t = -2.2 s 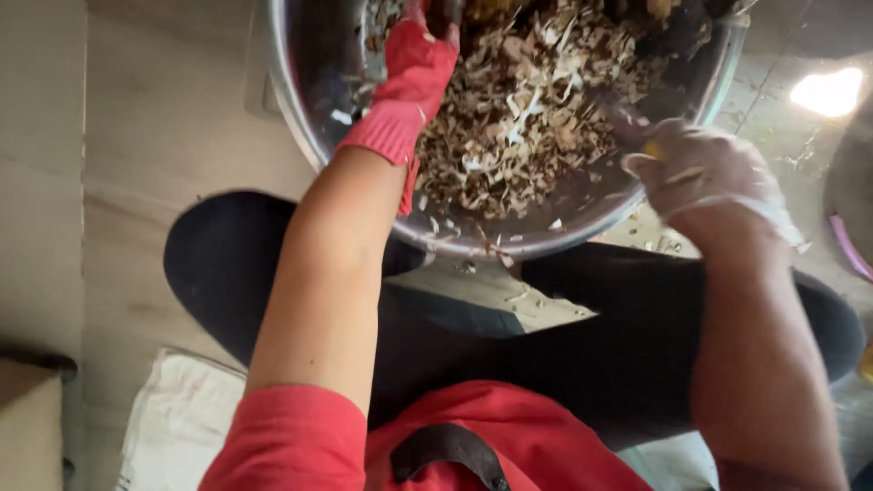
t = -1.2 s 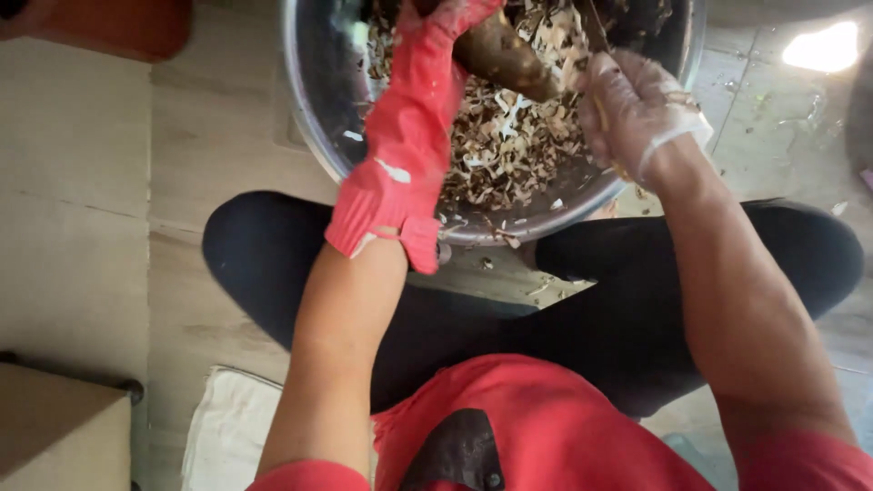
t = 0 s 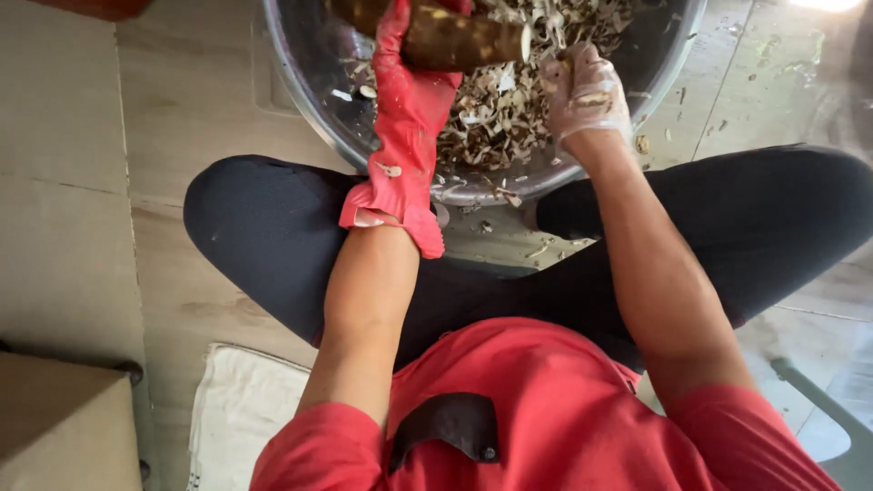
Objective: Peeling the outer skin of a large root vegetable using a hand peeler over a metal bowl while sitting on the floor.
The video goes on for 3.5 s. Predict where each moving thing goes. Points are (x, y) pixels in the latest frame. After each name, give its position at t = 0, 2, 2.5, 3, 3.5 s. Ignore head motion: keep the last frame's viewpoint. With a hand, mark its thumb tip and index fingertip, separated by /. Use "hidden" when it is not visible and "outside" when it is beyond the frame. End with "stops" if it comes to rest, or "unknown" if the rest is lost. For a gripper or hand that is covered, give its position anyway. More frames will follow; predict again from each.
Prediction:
large brown tapered root vegetable: (434, 35) (505, 115) (469, 73) (485, 78) (503, 101)
metal peeler knife with yellow handle: (559, 41) (540, 54) (571, 20) (490, 49) hidden
left hand: (402, 4)/outside (534, 126)/(521, 71) (493, 90)/(479, 25) (516, 85)/(492, 34) (496, 67)/(527, 66)
right hand: (561, 75)/(560, 71) (553, 85)/(561, 47) (575, 79)/(556, 51) (547, 112)/(512, 75) (573, 99)/(553, 102)

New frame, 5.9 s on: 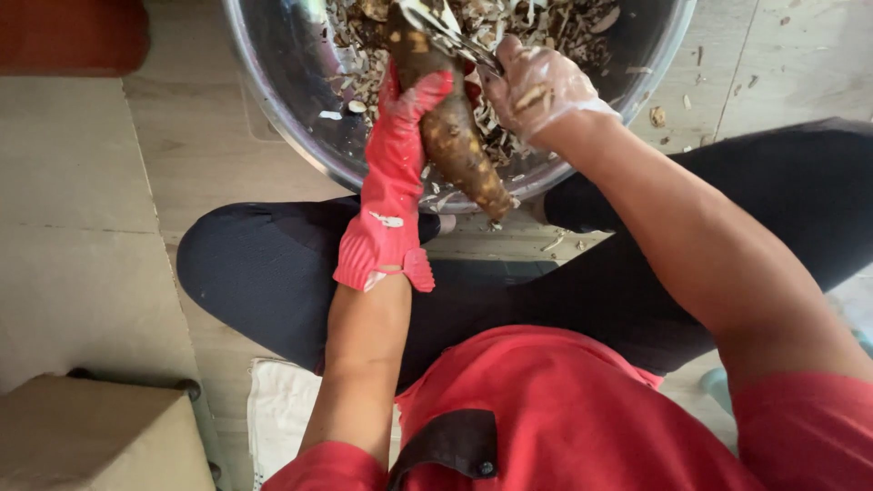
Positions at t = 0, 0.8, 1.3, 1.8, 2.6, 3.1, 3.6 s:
large brown tapered root vegetable: (445, 112) (424, 106) (441, 102) (458, 109) (447, 105) (447, 118) (439, 130)
metal peeler knife with yellow handle: (453, 38) (488, 21) (468, 39) (477, 38) (490, 37) (483, 47) (481, 42)
left hand: (419, 78)/(422, 50) (401, 72)/(438, 53) (430, 62)/(433, 30) (491, 93)/(460, 40) (424, 56)/(445, 36) (443, 74)/(472, 52) (426, 74)/(476, 79)
right hand: (502, 88)/(506, 77) (490, 37)/(511, 34) (572, 71)/(583, 45) (539, 75)/(534, 39) (560, 107)/(515, 69) (550, 60)/(545, 62) (513, 58)/(520, 41)

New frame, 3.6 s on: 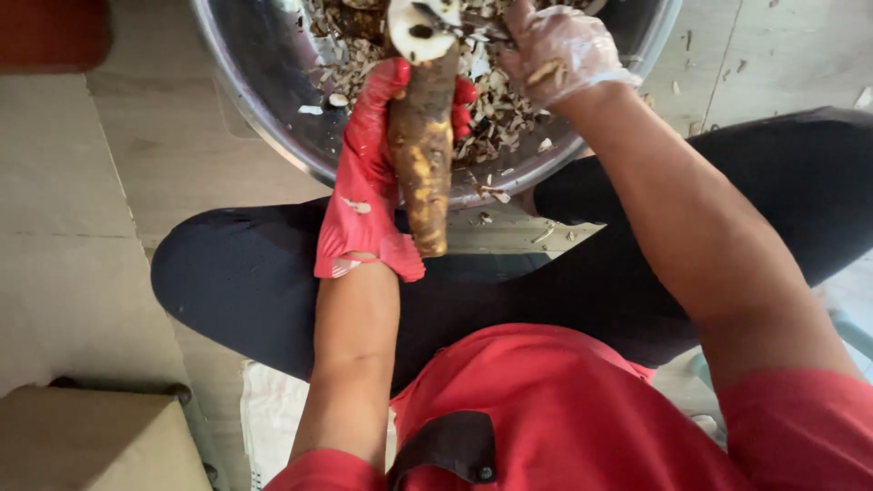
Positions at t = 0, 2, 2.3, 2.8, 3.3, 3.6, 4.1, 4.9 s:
large brown tapered root vegetable: (424, 125) (422, 54) (442, 85) (424, 80) (447, 110) (432, 110) (453, 104) (436, 68)
metal peeler knife with yellow handle: (467, 27) (461, 36) (508, 23) (484, 50) (530, 10) (488, 36) (488, 37) (471, 55)
left hand: (408, 67)/(462, 70) (431, 41)/(408, 1) (378, 24)/(432, 15) (450, 59)/(398, 0) (407, 74)/(450, 54) (428, 54)/(434, 27) (401, 59)/(431, 45) (410, 22)/outside
right hand: (500, 45)/(507, 26) (519, 110)/(480, 73) (515, 68)/(532, 58) (527, 84)/(553, 114) (543, 53)/(553, 32) (531, 72)/(555, 50) (525, 77)/(542, 48) (523, 138)/(479, 93)

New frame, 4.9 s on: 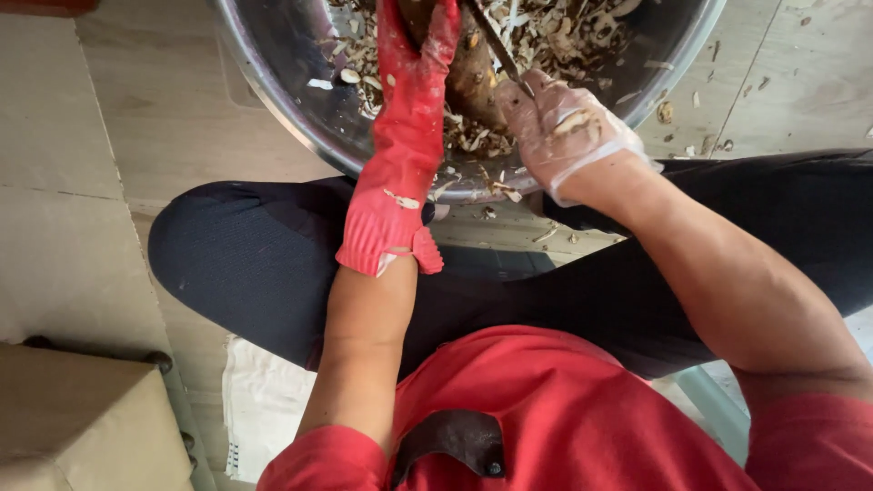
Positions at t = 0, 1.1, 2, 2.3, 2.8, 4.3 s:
large brown tapered root vegetable: (462, 57) (461, 106) (455, 97) (460, 86) (452, 94) (458, 109)
metal peeler knife with yellow handle: (496, 45) hidden (494, 6) (460, 44) hidden (475, 31)
left hand: (444, 5)/outside (439, 33)/(499, 30) outside/(462, 23) (402, 1)/outside outside/(474, 2) (427, 24)/(453, 29)
right hand: (541, 138)/(500, 86) (550, 48)/(549, 31) (522, 31)/(531, 25) (502, 73)/(522, 60) unknown

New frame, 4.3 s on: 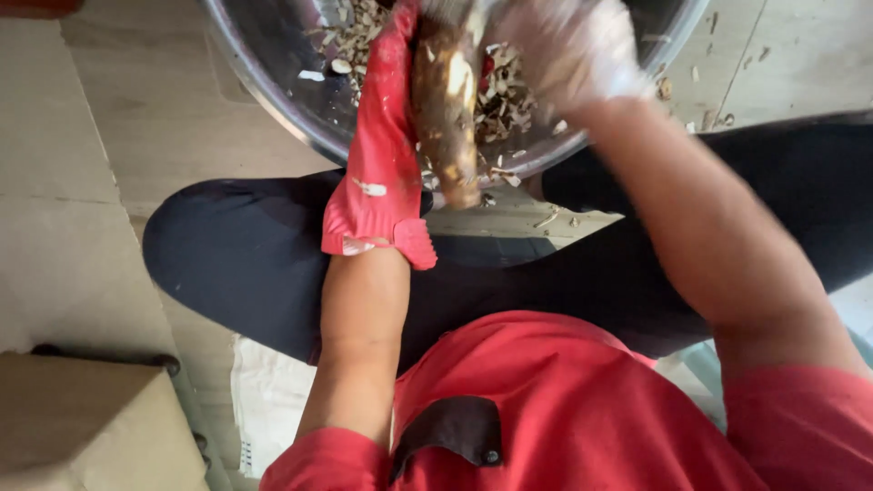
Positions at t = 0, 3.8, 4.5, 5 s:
large brown tapered root vegetable: (447, 95) (438, 80) stops
metal peeler knife with yellow handle: (461, 14) hidden hidden (440, 4)
left hand: (411, 7)/(439, 13) outside/(455, 3) outside/(466, 8) (413, 7)/(452, 25)
right hand: (510, 71)/(540, 47) (535, 65)/(555, 38) (554, 10)/(556, 17) (499, 20)/(523, 43)

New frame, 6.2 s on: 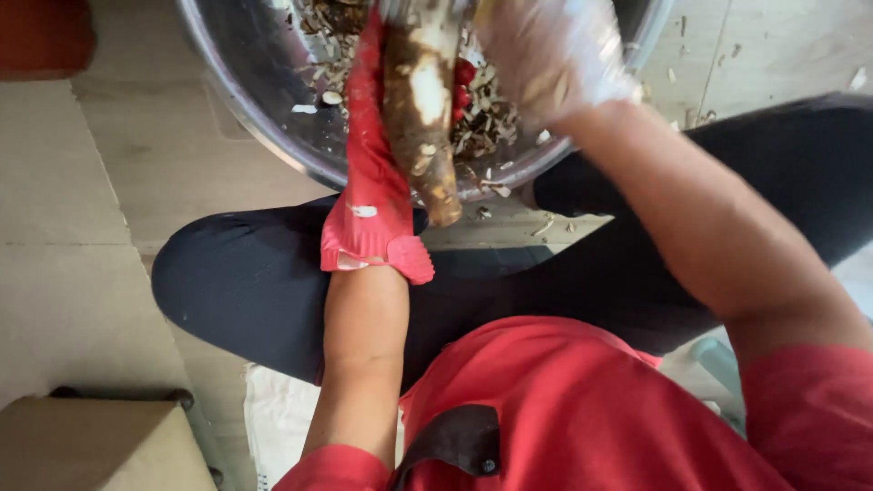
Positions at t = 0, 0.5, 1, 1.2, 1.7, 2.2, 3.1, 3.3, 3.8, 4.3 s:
large brown tapered root vegetable: (420, 101) (432, 106) (428, 94) (426, 92) (423, 91) (433, 96) (423, 96) (426, 101) (436, 94) (451, 83)
metal peeler knife with yellow handle: (426, 11) (437, 18) (447, 25) (412, 68) (399, 100) (469, 25) (440, 39) (433, 43) hidden hidden
left hand: (380, 38)/(441, 37) (396, 22)/(453, 29) (383, 20)/(433, 36) (388, 24)/(434, 22) (374, 21)/(428, 26) (376, 37)/(411, 24) (377, 22)/(436, 30) (374, 30)/(434, 37) (407, 14)/(474, 41) (412, 12)/(473, 31)
right hand: (471, 54)/(487, 56) (482, 48)/(511, 38) (497, 40)/(528, 45) (476, 85)/(499, 77) (457, 103)/(465, 116) (481, 70)/(525, 98) (461, 87)/(502, 71) (470, 48)/(509, 58) (554, 50)/(565, 61) (483, 54)/(530, 72)

